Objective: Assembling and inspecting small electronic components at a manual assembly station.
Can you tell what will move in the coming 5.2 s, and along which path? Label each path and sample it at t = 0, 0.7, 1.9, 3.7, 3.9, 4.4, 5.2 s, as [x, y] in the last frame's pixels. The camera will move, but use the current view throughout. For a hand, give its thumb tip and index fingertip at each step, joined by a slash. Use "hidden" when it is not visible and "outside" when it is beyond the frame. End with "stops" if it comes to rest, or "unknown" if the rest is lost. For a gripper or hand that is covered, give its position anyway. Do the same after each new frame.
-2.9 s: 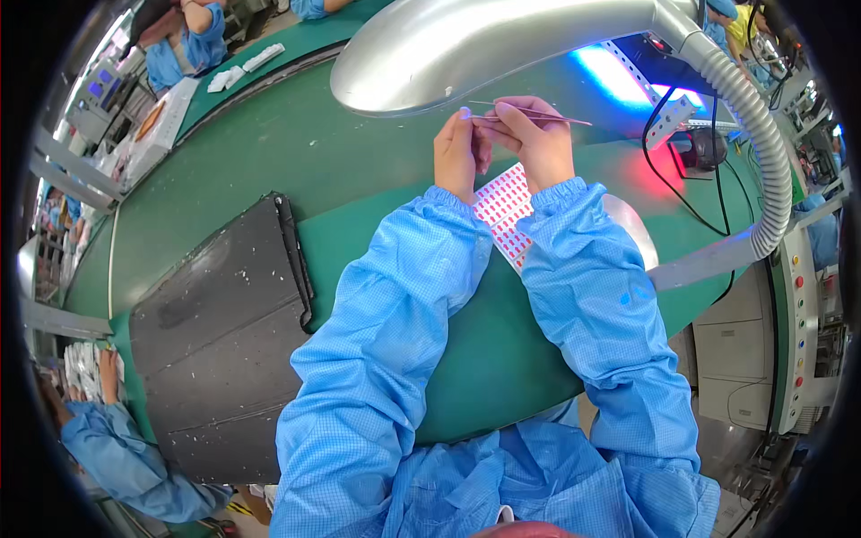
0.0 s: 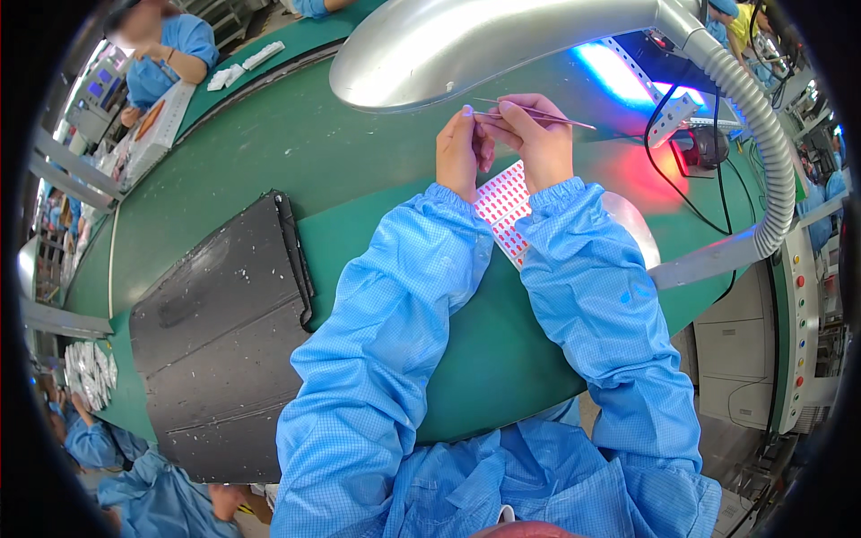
pink tweezers: hidden [536, 117] hidden [534, 118] [534, 118] [535, 118] [518, 115]

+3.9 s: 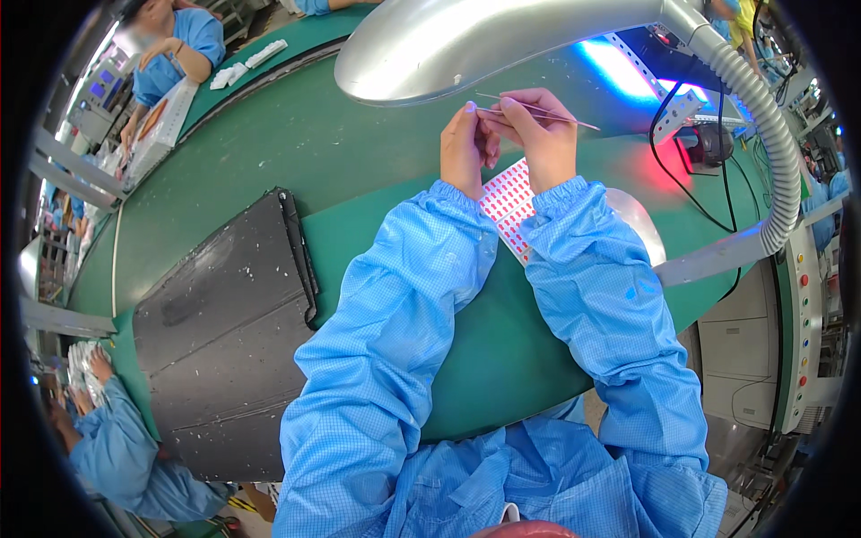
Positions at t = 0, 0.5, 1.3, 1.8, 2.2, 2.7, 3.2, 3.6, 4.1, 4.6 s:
pink tweezers: [541, 114] [541, 114] [524, 111] [542, 107] [549, 105] [527, 113] [526, 111] [547, 123] [550, 133] [552, 130]
left hand: [466, 104]/[487, 125] [466, 104]/[487, 125] [481, 107]/[491, 130] [489, 114]/[492, 137] [464, 111]/[468, 131] [482, 115]/[482, 136] [483, 113]/[483, 133] [488, 110]/[490, 134] [477, 120]/[480, 143] [478, 120]/[472, 148]

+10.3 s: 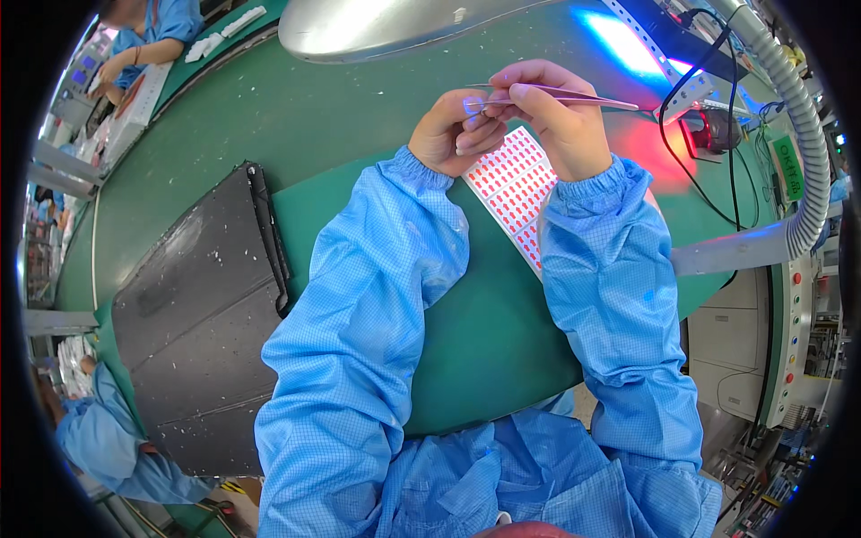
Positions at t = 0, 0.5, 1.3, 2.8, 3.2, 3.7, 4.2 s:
pink tweezers: [560, 97] [561, 98] [564, 101] [583, 96] [580, 106] [586, 98] [559, 104]
left hand: [475, 93]/[467, 126] [474, 92]/[467, 125] [476, 95]/[473, 126] [474, 78]/[473, 106] [478, 70]/[484, 110] [470, 67]/[483, 107] [465, 106]/[476, 127]

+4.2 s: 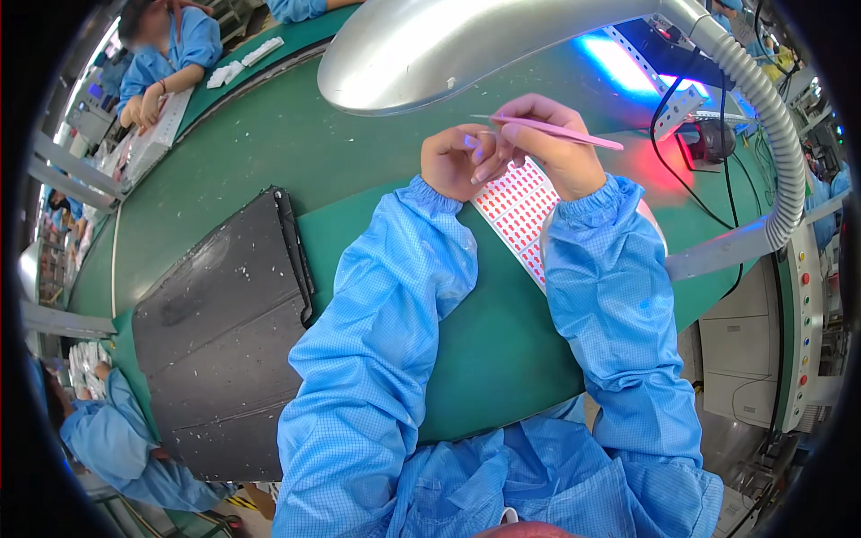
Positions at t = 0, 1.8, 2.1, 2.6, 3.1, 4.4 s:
pink tweezers: [550, 130] [546, 132] [546, 131] [549, 132] [546, 131] [533, 139]
left hand: [469, 137]/[479, 156] [470, 140]/[498, 156] [471, 138]/[494, 156] [471, 141]/[485, 159] [469, 138]/[471, 162] [465, 105]/[474, 102]
right hand: [513, 125]/[503, 112] [504, 132]/[496, 126] [504, 131]/[497, 125] [505, 127]/[498, 123] [504, 128]/[497, 123] [500, 143]/[478, 110]

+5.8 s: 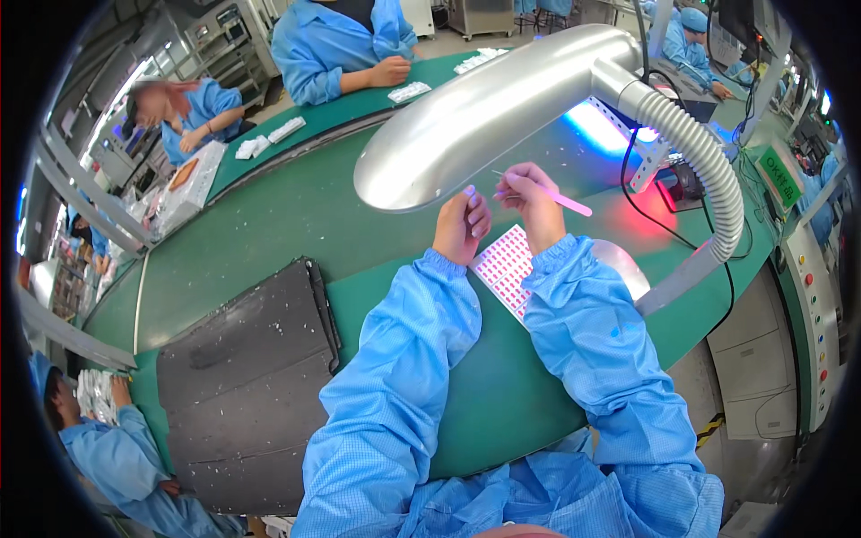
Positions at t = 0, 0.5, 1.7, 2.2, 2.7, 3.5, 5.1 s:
pink tweezers: [545, 192] [530, 207] [512, 210] [513, 210] [515, 212] [517, 213] hidden
right hand: [511, 179]/[504, 171] [492, 195]/[492, 171] [477, 197]/[472, 190] [479, 198]/[474, 191] stops

